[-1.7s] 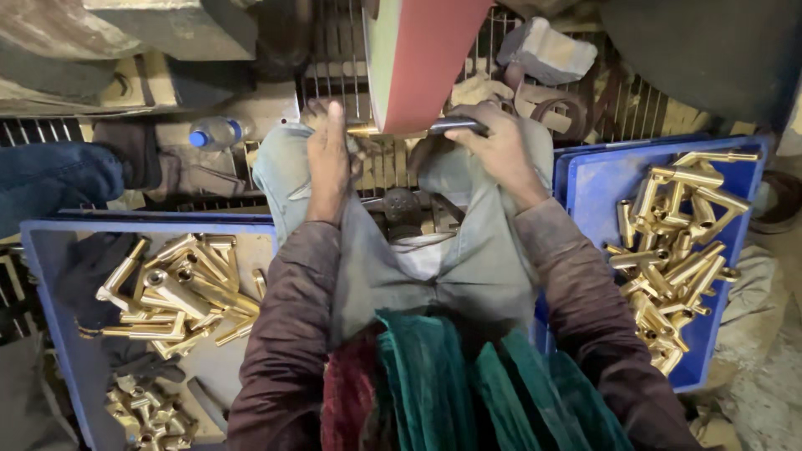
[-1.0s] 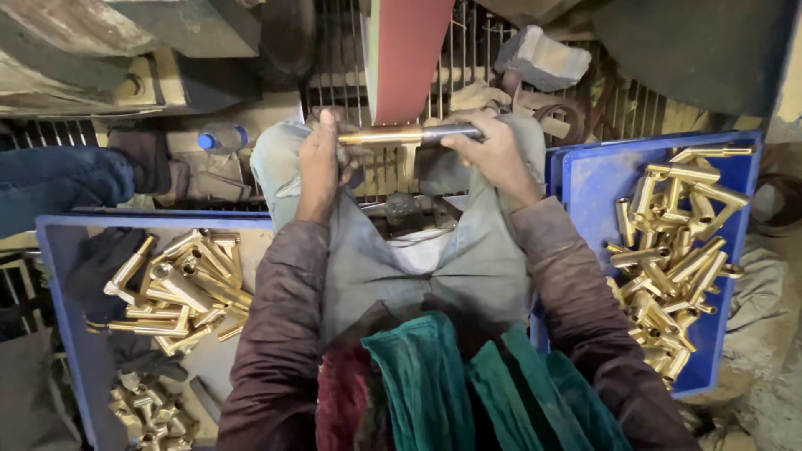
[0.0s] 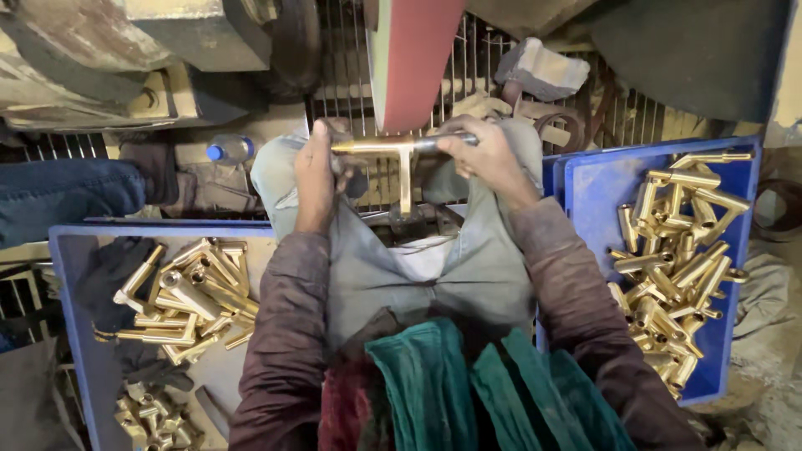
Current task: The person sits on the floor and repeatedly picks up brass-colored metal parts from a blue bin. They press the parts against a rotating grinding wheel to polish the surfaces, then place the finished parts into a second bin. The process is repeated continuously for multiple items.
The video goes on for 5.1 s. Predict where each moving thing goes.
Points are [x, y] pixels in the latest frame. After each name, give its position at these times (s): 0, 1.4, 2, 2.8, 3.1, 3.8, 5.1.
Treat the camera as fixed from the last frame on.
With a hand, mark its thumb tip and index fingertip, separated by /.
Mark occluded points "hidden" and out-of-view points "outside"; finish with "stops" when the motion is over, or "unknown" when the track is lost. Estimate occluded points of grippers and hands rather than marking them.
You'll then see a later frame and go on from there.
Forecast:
brass faucet body with side arm: [388, 149] [380, 143] [388, 150] [392, 149] [394, 144] [376, 143] [369, 144]
dark metal holding rod: [444, 143] [439, 140] [438, 139] [449, 144] [449, 138] [459, 132] [454, 133]
small dirty brown rag: [341, 145] [336, 146] [344, 157] [347, 161] [347, 159] [316, 131] [313, 133]
left hand: [316, 123]/[346, 130] [315, 125]/[343, 131] [322, 129]/[348, 135] [328, 129]/[352, 151] [330, 127]/[350, 147] stops
right hand: [442, 144]/[438, 135] [437, 151]/[435, 133] [444, 116]/[442, 133] [442, 157]/[447, 137] [435, 147]/[438, 126] [448, 141]/[445, 139] [433, 142]/[434, 134]

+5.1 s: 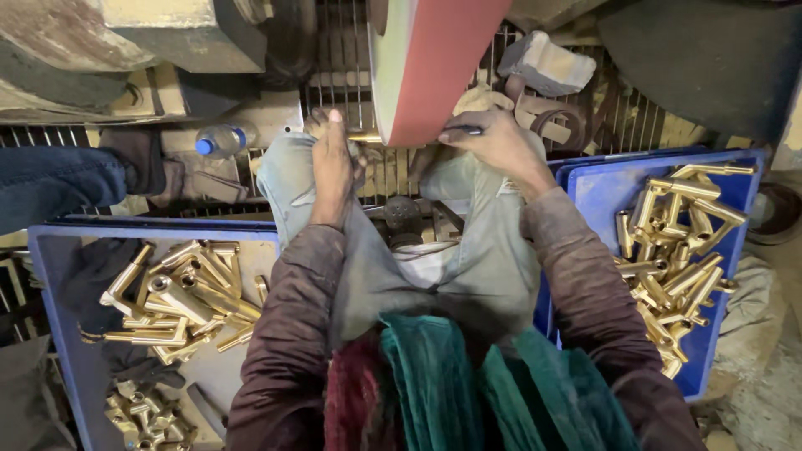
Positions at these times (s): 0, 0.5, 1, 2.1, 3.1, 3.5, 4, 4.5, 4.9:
brass faucet body with side arm: [376, 138] [451, 225] [469, 225] [390, 133] [438, 121] [419, 184] [407, 334] [371, 331] [430, 277]
dark metal holding rod: [464, 129] [471, 197] [500, 192] [468, 135] [466, 142] [462, 174] [449, 268] [450, 262] [465, 294]
small dirty brown rag: [318, 125] [352, 199] [360, 201] [328, 120] [335, 121] [355, 158] [380, 200] [346, 199] [398, 248]
left hand: [331, 114]/[351, 139] [345, 165]/[364, 177] [340, 172]/[375, 174] [343, 113]/[363, 139] [348, 113]/[373, 139] [339, 122]/[366, 146] [374, 173]/[383, 190] [328, 176]/[352, 187] [420, 275]/[419, 231]
right hand: [442, 138]/[443, 129] [466, 213]/[474, 186] [474, 207]/[484, 180] [458, 144]/[458, 128] [462, 149]/[469, 131] [457, 179]/[459, 160] [426, 268]/[435, 246] [432, 265]/[433, 254] [471, 269]/[456, 299]

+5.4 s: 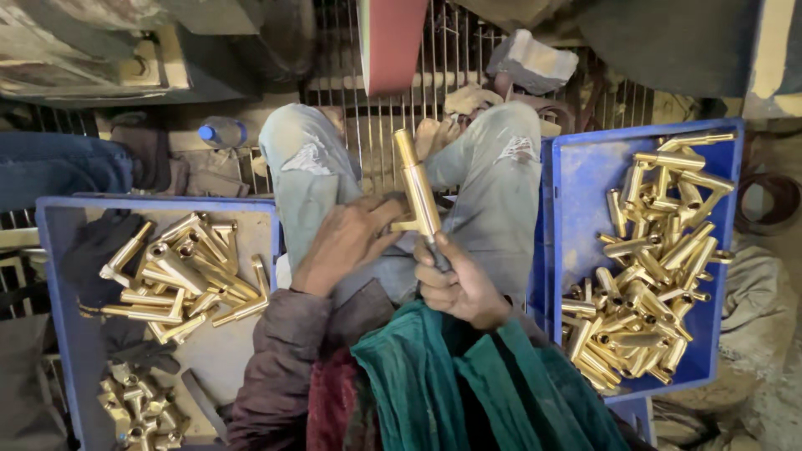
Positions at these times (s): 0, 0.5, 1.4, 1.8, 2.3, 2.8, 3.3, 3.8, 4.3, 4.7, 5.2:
brass faucet body with side arm: [420, 195] [418, 207] [371, 167] [156, 292] [158, 305] stops
brass faucet body with side arm: hidden hidden hidden hidden hidden hidden hidden hidden [632, 244] [463, 225] [381, 202]
dark metal holding rod: [439, 254] [439, 268] [427, 225] [430, 226] [432, 216] [492, 176] [575, 286] [578, 290] [662, 240] [495, 203] [432, 235]
small dirty brown rag: [391, 208] [384, 217] [347, 206] [167, 263] [161, 304] [299, 207] [355, 177] [374, 173] [382, 166] [453, 178] [355, 162]
left hand: [399, 234]/[398, 212] [397, 243]/[387, 227] [370, 214]/[364, 206] [180, 240]/[185, 259] [175, 277]/[176, 298] [327, 199]/[303, 211] [377, 175]/[355, 178] [397, 172]/[376, 169] [362, 156]/[386, 144] [430, 181]/[442, 171] [332, 166]/[355, 154]
right hand: [442, 234]/[432, 262] [442, 256]/[429, 279] [409, 245]/[411, 248] [411, 238]/[411, 242] [415, 225]/[415, 229] [487, 161]/[483, 167] [573, 293]/[580, 280] [575, 296]/[575, 287] [643, 244]/[646, 238] [476, 207]/[473, 201] [426, 246]/[436, 222]

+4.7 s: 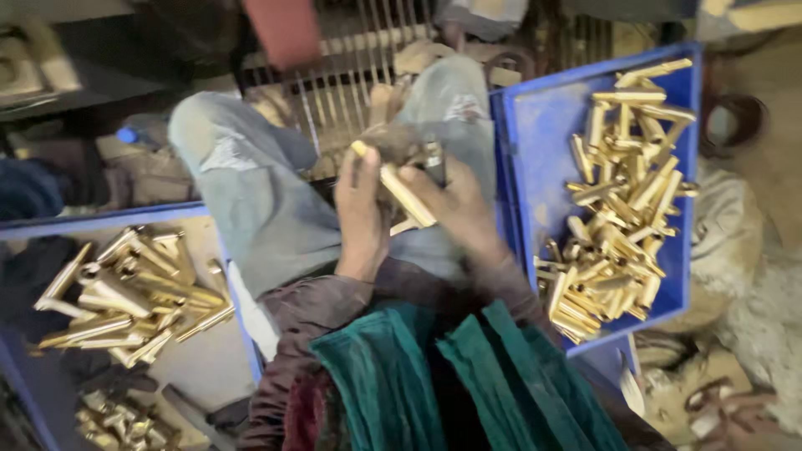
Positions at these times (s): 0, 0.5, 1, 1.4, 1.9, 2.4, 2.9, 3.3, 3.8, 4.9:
brass faucet body with side arm: [403, 195] [307, 182] [330, 193] [390, 172] [370, 191] [353, 188] [341, 106] [339, 83] stops
dark metal holding rod: [435, 167] [368, 211] [378, 220] [383, 228] [388, 237] [400, 209] [409, 100] [404, 77] stops
small dirty brown rag: [386, 145] [272, 142] [292, 145] [407, 156] [385, 164] [301, 155] [290, 110] [288, 100] [294, 103] [285, 97]
left hand: [359, 152]/[374, 139] [244, 150]/[271, 133] [266, 140]/[289, 139] [404, 160]/[396, 151] [378, 152]/[383, 150] [287, 146]/[306, 148] [267, 82]/[291, 110] [267, 62]/[295, 97] [271, 56]/[301, 91] [263, 57]/[287, 99]
right hand: [414, 174]/[413, 167] [363, 224]/[370, 197] [376, 218]/[373, 229] [383, 208]/[382, 184] [363, 245]/[374, 247] [378, 218]/[390, 205] [404, 120]/[404, 91] [398, 91]/[398, 67] stops

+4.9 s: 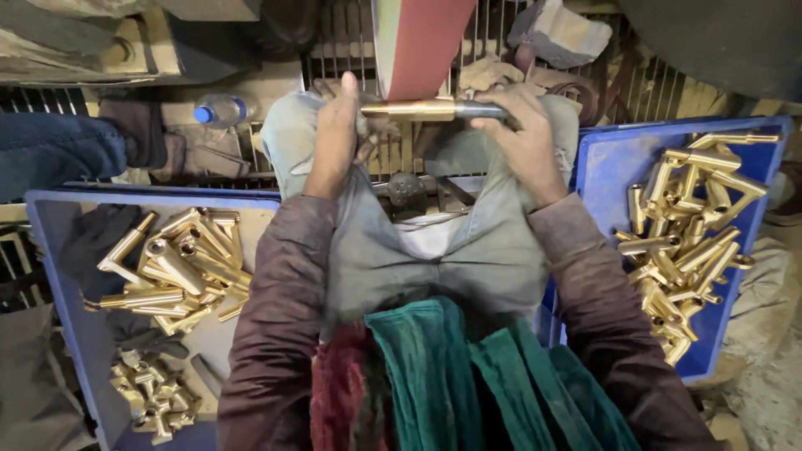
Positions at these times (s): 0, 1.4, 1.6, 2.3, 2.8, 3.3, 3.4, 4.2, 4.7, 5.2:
brass faucet body with side arm: [419, 110] [404, 114] [406, 116] [387, 107] [397, 113] [386, 109] [382, 107] [379, 110] [383, 111] [391, 111]
dark metal holding rod: [482, 111] [478, 103] [458, 107] [462, 106] [455, 106] [449, 107] [458, 105] [445, 109] [474, 101] [453, 107]
small dirty brown rag: [361, 119] [319, 93] [322, 99] [319, 92] [350, 122] [343, 113] [345, 113] [337, 117] [337, 94] [337, 96]
left hand: [348, 79]/[362, 121] [339, 82]/[355, 113] [340, 85]/[356, 119] [334, 82]/[351, 108] [327, 82]/[352, 106] [324, 82]/[348, 96] [325, 82]/[347, 100] [317, 84]/[345, 97] [323, 86]/[347, 100] [317, 83]/[346, 101]
right hand: [473, 125]/[480, 103] [461, 110]/[459, 99] [463, 95]/[463, 113] [453, 118]/[456, 99] [458, 90]/[459, 112] [444, 116]/[449, 93] [445, 114]/[447, 94] [441, 121]/[446, 100] [454, 104]/[447, 94] [452, 108]/[449, 100]

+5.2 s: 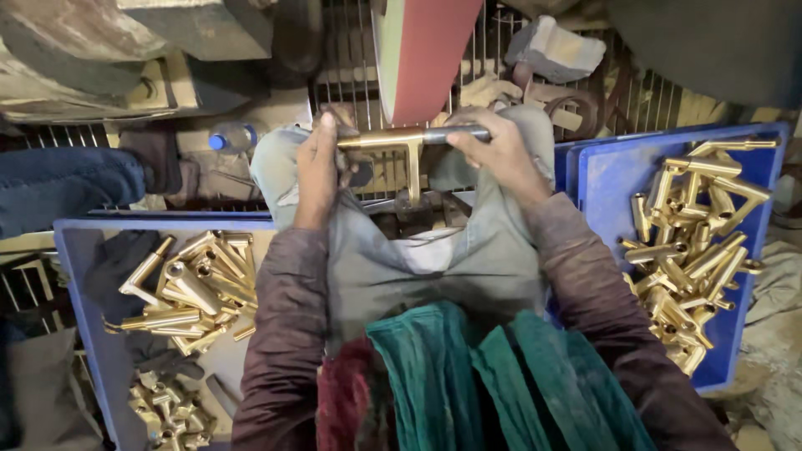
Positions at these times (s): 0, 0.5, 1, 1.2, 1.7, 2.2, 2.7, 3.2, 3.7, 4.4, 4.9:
brass faucet body with side arm: [393, 140] [391, 135] [399, 148] [395, 136] [399, 147] [400, 135] [405, 144] [409, 140] [409, 136] [381, 131] [379, 130]
dark metal holding rod: [454, 134] [453, 131] [451, 139] [456, 134] [469, 134] [462, 132] [455, 133] [462, 135] [461, 129] [462, 125] [470, 120]
small dirty brown rag: [342, 128] [345, 127] [349, 133] [348, 133] [351, 136] [357, 141] [358, 151] [363, 151] [361, 148] [350, 139] [326, 120]
left hand: [323, 117]/[352, 131] [331, 116]/[353, 127] [334, 124]/[359, 139] [332, 118]/[358, 132] [342, 124]/[361, 139] [341, 112]/[361, 132] [343, 114]/[358, 142] [347, 118]/[367, 140] [341, 114]/[362, 134] [335, 108]/[356, 130] [335, 106]/[356, 127]
right hand: [452, 136]/[449, 128] [448, 139]/[451, 121] [457, 132]/[453, 131] [452, 148]/[455, 128] [456, 133]/[453, 132] [459, 141]/[467, 125] [459, 123]/[461, 124] [453, 150]/[456, 126] [452, 138]/[455, 117] [448, 135]/[448, 117] [455, 122]/[452, 134]

